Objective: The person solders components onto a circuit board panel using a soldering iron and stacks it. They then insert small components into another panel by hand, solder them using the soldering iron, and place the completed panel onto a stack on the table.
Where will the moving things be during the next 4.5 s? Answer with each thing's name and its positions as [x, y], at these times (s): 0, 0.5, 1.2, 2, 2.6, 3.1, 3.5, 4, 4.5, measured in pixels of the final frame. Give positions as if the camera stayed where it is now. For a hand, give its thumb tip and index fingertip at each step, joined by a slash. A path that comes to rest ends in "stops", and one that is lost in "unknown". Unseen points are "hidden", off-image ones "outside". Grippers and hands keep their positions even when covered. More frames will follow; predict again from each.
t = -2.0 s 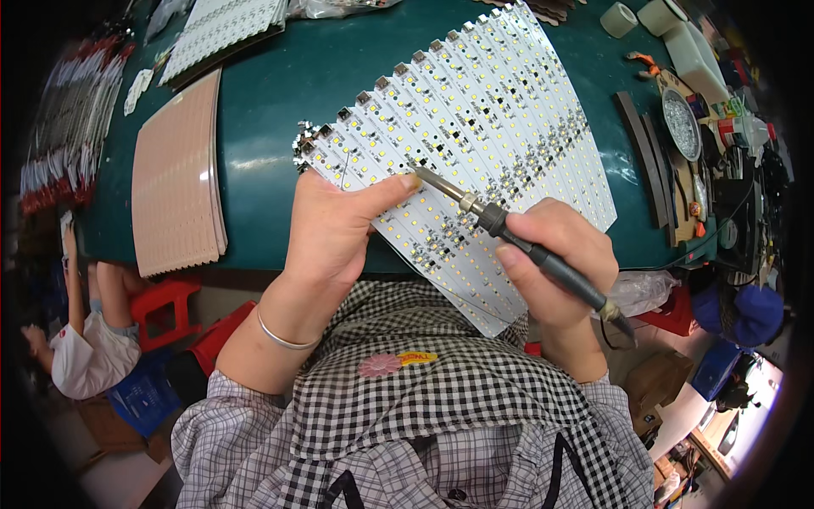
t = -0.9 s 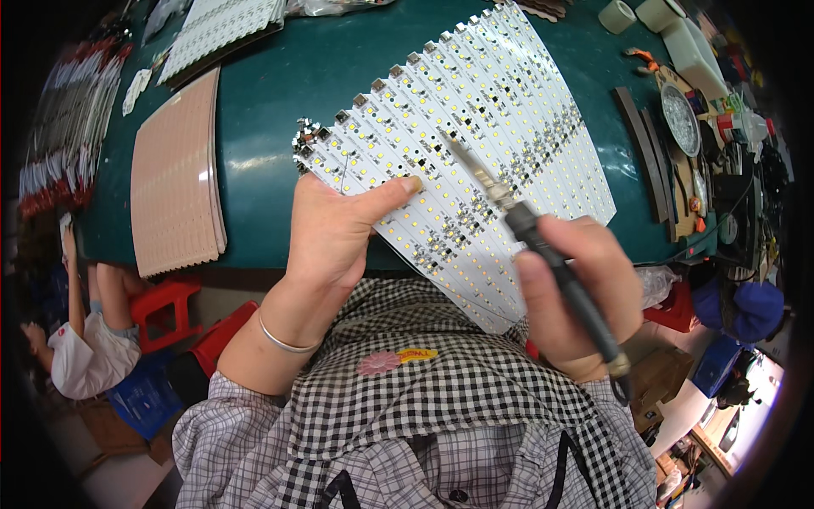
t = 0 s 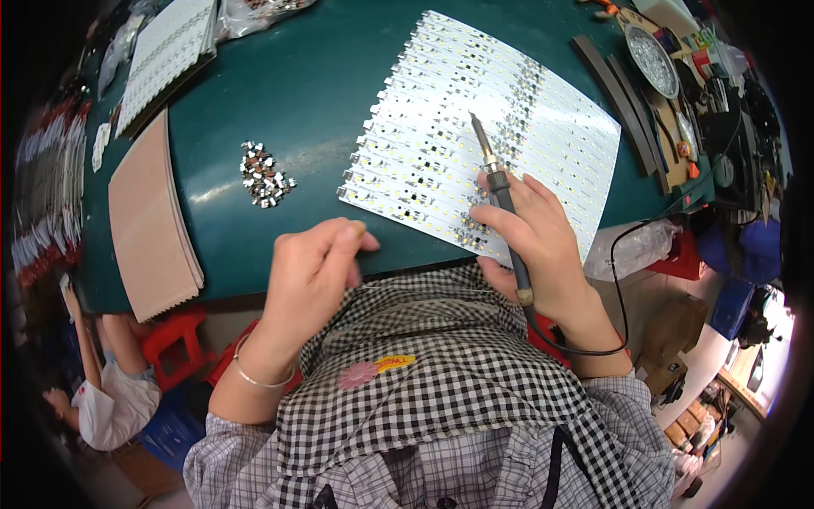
LED circuit board panel with tan back: [490, 137] [487, 136] [487, 136] [487, 136] [487, 136] [487, 136] [480, 151] [547, 34] [555, 165]
soldering iron: [502, 204] [543, 234] [486, 261] [480, 263] [515, 256] [635, 165] [564, 82] [685, 56] [670, 114]
thin solder wire: [342, 216] [391, 246] [412, 246] [414, 248] [401, 251] [423, 290] [424, 302] hidden hidden
left hand: [363, 234]/[366, 227] [369, 170]/[384, 155] [397, 174]/[397, 170] [402, 175]/[403, 169] [385, 182]/[386, 176] [371, 247]/[369, 244] [383, 255]/[379, 233] [315, 147]/[282, 151] [316, 194]/[311, 165]
right hand: [493, 256]/[479, 214] [535, 292]/[535, 226] [478, 274]/[485, 248] [470, 268]/[472, 245] [505, 270]/[515, 242] [618, 170]/[627, 132] [545, 77]/[548, 63] [635, 38]/[667, 16] [673, 164]/[649, 126]

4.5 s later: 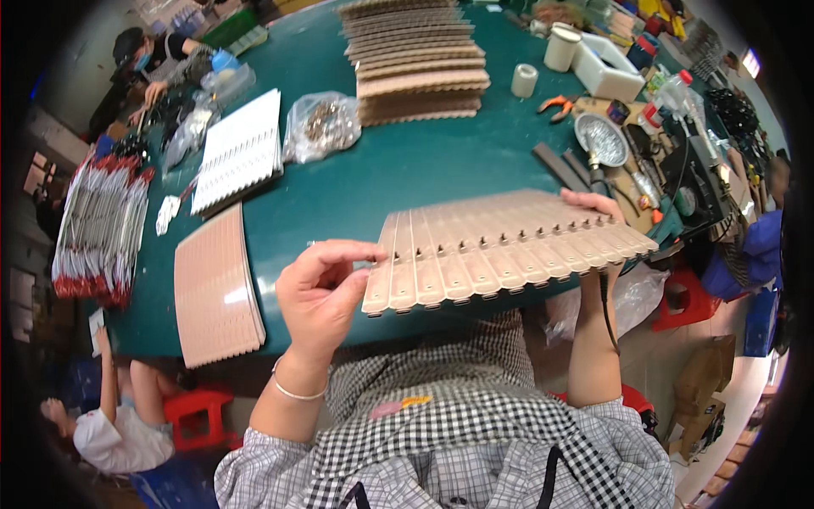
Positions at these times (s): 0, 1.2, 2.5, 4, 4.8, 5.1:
LED circuit board panel with tan back: [496, 244] [487, 266] [478, 277] outside [382, 13] [393, 13]
soldering iron: [598, 181] [583, 188] [622, 171] stops
left hand: [365, 274]/[364, 255] [359, 296]/[350, 271] [376, 322]/[366, 309] [340, 325]/[333, 317] [345, 337]/[342, 329] [346, 335]/[343, 328]
right hand: [595, 217]/[578, 198] [562, 231]/[562, 211] [599, 157]/[591, 154] outside outside outside

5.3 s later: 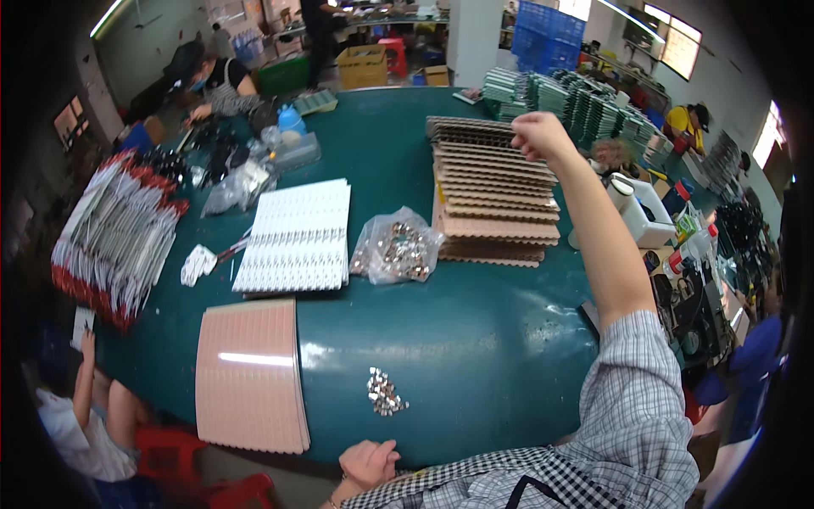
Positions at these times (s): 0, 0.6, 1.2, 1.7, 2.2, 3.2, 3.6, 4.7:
thin solder wire: hidden [283, 483] [273, 473] hidden hidden hidden hidden [350, 455]
tan circuit board panel: [249, 372] [249, 372] [249, 375] [480, 348] [494, 350] stops
small metal component: hidden hidden hidden hidden [405, 403] [537, 398] [567, 376] [560, 374]
left hand: [392, 449]/[392, 445] [193, 442]/[195, 434] [198, 439]/[192, 436] [326, 457]/[320, 451] [393, 400]/[391, 391] [438, 420]/[437, 409] [418, 420]/[416, 413] [359, 372]/[356, 368]
right hand: [509, 127]/[506, 131] [338, 439]/[327, 410] [304, 424]/[304, 404] [565, 391]/[563, 376] [567, 379]/[569, 367] [528, 399]/[530, 393] [564, 376]/[565, 370] [561, 374]/[563, 371]

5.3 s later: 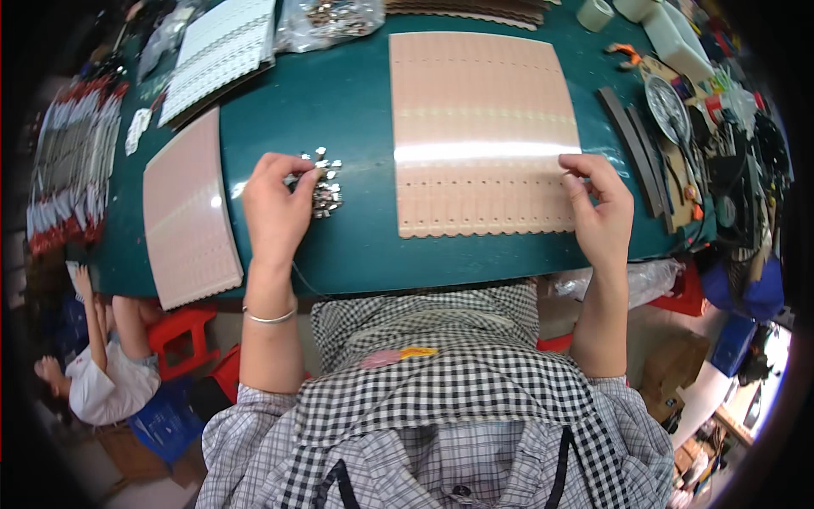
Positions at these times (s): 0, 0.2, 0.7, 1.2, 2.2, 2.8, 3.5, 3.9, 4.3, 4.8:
thin solder wire: [305, 280] [303, 286] [374, 289] [401, 290] hidden hidden [336, 276] [330, 274] [330, 271] [406, 277]
small metal component: hidden [298, 163] [363, 206] [510, 188] [564, 177] [557, 187] stops
small metal component: hidden hidden hidden hidden hidden [446, 238] [551, 169] hidden hidden hidden
small metal component: hidden hidden hidden hidden hidden hidden hidden hidden [320, 161] [404, 203]
left hand: [310, 172]/[303, 169] [295, 169]/[290, 166] [357, 199]/[367, 199] [402, 209]/[415, 220] [396, 237]/[399, 227] [427, 235]/[430, 227] [326, 162]/[318, 151] [317, 157]/[310, 156] [312, 166]/[317, 157] [389, 202]/[396, 196]
right hand: [572, 178]/[568, 159] [502, 184]/[494, 167] [384, 211]/[375, 195] [510, 194]/[509, 186] [566, 179]/[569, 174] [466, 243]/[471, 229] [559, 173]/[562, 171] [561, 177]/[564, 175] [561, 178]/[564, 173] [555, 182]/[560, 171]

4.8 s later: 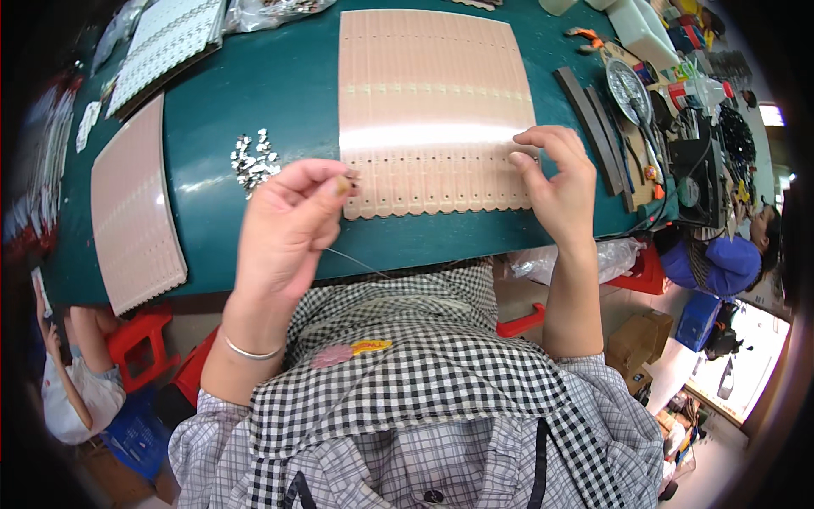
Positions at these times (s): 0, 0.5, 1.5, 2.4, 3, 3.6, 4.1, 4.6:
thin solder wire: [356, 261] [319, 258] [272, 255] [337, 238] [310, 258] [290, 274] stops
small metal component: [352, 181] [407, 217] [498, 153] hidden hidden hidden hidden hidden
small metal component: hidden hidden hidden [349, 152] [402, 196] [492, 146] hidden hidden
left hand: [336, 180]/[343, 173] [399, 211]/[402, 211] [260, 127]/[249, 123] [328, 159]/[337, 147] [392, 191]/[403, 194] [274, 190]/[270, 171] [282, 178]/[276, 170] [265, 163]/[266, 161]
right hand: [514, 160]/[519, 148] [414, 216]/[421, 205] [507, 157]/[511, 151] [480, 161]/[479, 147] [414, 212]/[422, 203] [501, 154]/[504, 148] [493, 153]/[495, 150] [487, 152]/[490, 150]

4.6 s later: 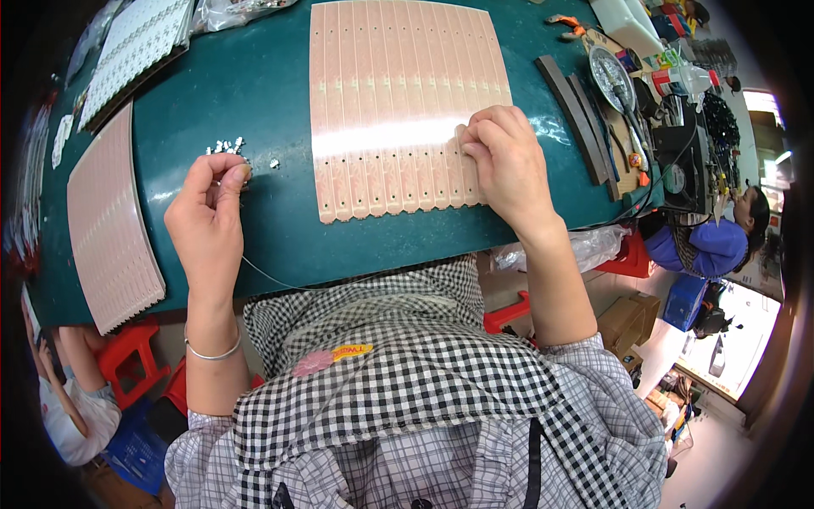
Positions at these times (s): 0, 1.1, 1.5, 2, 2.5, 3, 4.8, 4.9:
thin solder wire: [270, 277] hidden hidden [292, 270] [295, 267] [357, 264] [291, 247] [315, 255]
small metal component: [247, 169] [375, 223] [418, 215] [455, 145] hidden hidden hidden hidden
small metal component: [273, 164] [273, 164] [273, 164] [281, 163] [273, 152] [368, 188] [429, 149] [436, 149]
small metal component: hidden hidden hidden hidden hidden hidden [274, 154] [310, 173]
left hand: [237, 168]/[239, 165] [368, 215]/[365, 212] [373, 228]/[362, 219] [269, 171]/[265, 155] [263, 159]/[264, 152] [358, 200]/[364, 185] [252, 161]/[252, 145] [295, 184]/[300, 167]
right hand: [468, 145]/[472, 143] [384, 223]/[378, 203] [431, 204]/[434, 197] [463, 149]/[465, 146] [456, 152]/[463, 149] [410, 194]/[408, 178] [444, 147]/[451, 149] [452, 147]/[453, 142]

